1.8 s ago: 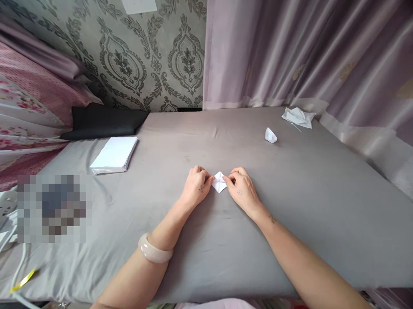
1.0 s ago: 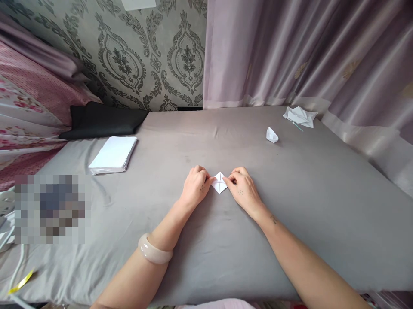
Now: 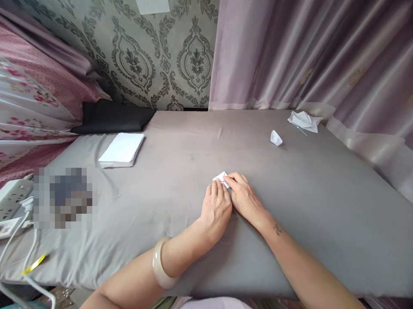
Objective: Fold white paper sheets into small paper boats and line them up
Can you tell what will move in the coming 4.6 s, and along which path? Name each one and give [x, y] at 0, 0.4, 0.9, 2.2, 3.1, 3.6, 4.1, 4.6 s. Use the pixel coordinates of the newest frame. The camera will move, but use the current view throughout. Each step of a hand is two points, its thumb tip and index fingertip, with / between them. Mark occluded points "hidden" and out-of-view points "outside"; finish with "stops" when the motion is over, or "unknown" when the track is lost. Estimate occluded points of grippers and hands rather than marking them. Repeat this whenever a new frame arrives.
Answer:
white folded paper boat: [222, 179] [221, 178] [222, 181] [226, 170] [226, 174] [225, 176] stops
left hand: [224, 200]/[226, 185] [222, 199]/[226, 184] [213, 178]/[213, 180] [229, 174]/[224, 171] [224, 176]/[224, 177] [218, 177]/[219, 180] [216, 179]/[217, 183] [215, 177]/[215, 180]
right hand: [230, 184]/[220, 181] [227, 186]/[220, 182] [232, 186]/[221, 181] [229, 170]/[226, 168] [228, 176]/[226, 177] [232, 177]/[228, 181] [230, 179]/[228, 182] [230, 176]/[230, 181]

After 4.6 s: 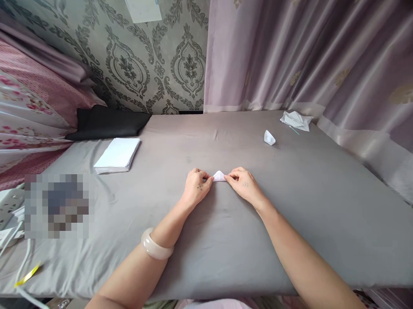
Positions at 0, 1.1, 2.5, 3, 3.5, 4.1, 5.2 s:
left hand: [211, 178]/[211, 181] [211, 180]/[223, 177] [208, 180]/[221, 179] [197, 177]/[208, 179] [208, 181]/[217, 182] [212, 186]/[216, 190] [222, 180]/[223, 179]
right hand: [225, 176]/[226, 182] [225, 175]/[228, 182] [229, 186]/[217, 178] [221, 190]/[211, 178] [224, 188]/[215, 180] [222, 185]/[217, 183] [222, 179]/[225, 179]

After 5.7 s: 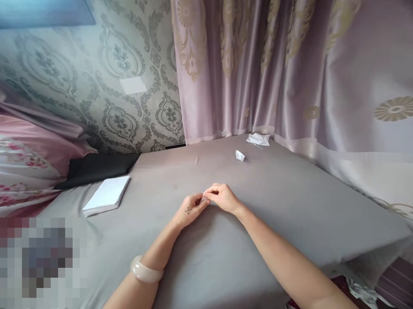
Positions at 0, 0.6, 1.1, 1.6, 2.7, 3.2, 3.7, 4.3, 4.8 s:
white folded paper boat: [206, 197] [203, 190] [205, 193] [201, 196] [202, 187] [204, 188] [204, 197] [205, 198] [202, 195]
left hand: [210, 198]/[206, 206] [207, 191]/[206, 200] [211, 195]/[210, 200] [204, 191]/[200, 202] [203, 191]/[206, 195] [195, 186]/[206, 189] [202, 195]/[203, 202] [204, 196]/[203, 200] [202, 190]/[203, 192]
right hand: [205, 195]/[203, 197] [205, 189]/[208, 195] [207, 190]/[211, 197] [202, 193]/[200, 194] [207, 188]/[207, 190] [207, 188]/[204, 190] [206, 195]/[204, 199] [207, 194]/[209, 201] [203, 193]/[205, 185]

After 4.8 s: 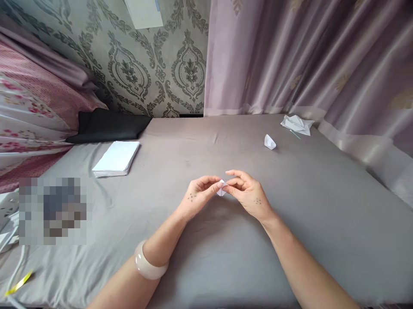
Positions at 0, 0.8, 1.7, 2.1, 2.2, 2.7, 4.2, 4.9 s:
white folded paper boat: [221, 188] [217, 187] [215, 186] [215, 187] [214, 187] [215, 186] [214, 190] [212, 191]
left hand: [224, 183]/[223, 184] [219, 182]/[216, 180] [216, 187]/[221, 183] [216, 187]/[219, 185] [216, 187]/[219, 185] [212, 189]/[219, 184] [213, 196]/[215, 194] [208, 196]/[214, 191]
right hand: [224, 187]/[226, 175] [223, 187]/[220, 184] [222, 186]/[217, 184] [221, 185]/[216, 184] [221, 185]/[216, 185] [222, 187]/[216, 185] [219, 193]/[217, 193] [215, 191]/[214, 191]

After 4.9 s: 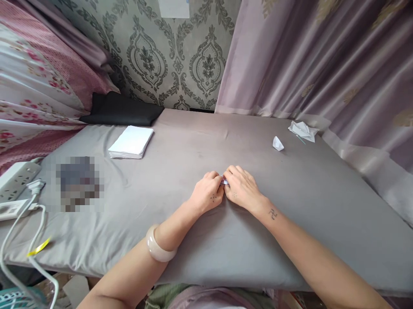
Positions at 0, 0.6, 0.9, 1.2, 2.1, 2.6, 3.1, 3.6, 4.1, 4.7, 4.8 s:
right hand: [228, 181]/[225, 182] [224, 178]/[226, 183] [224, 180]/[225, 184] [227, 181]/[227, 185] [228, 185]/[230, 187] [233, 186]/[234, 191] [234, 185]/[231, 190] [232, 186]/[227, 181] [233, 186]/[230, 192] [233, 185]/[227, 190] [233, 186]/[227, 189]

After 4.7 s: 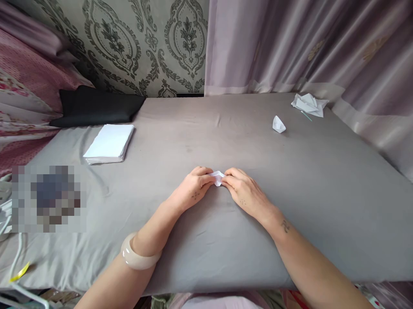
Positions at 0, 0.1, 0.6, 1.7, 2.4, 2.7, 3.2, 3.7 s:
white folded paper boat: [217, 178] [217, 178] [223, 165] [266, 123] stops
left hand: [213, 181]/[219, 183] [213, 181]/[219, 183] [200, 170]/[208, 169] [200, 171]/[204, 169] [200, 170]/[205, 169] [191, 169]/[197, 168] [112, 141]/[108, 136] [125, 137]/[113, 140]
right hand: [226, 182]/[220, 187] [227, 182]/[221, 186] [233, 176]/[227, 177] [270, 131]/[266, 131] [229, 170]/[226, 171] [227, 172]/[223, 168] stops

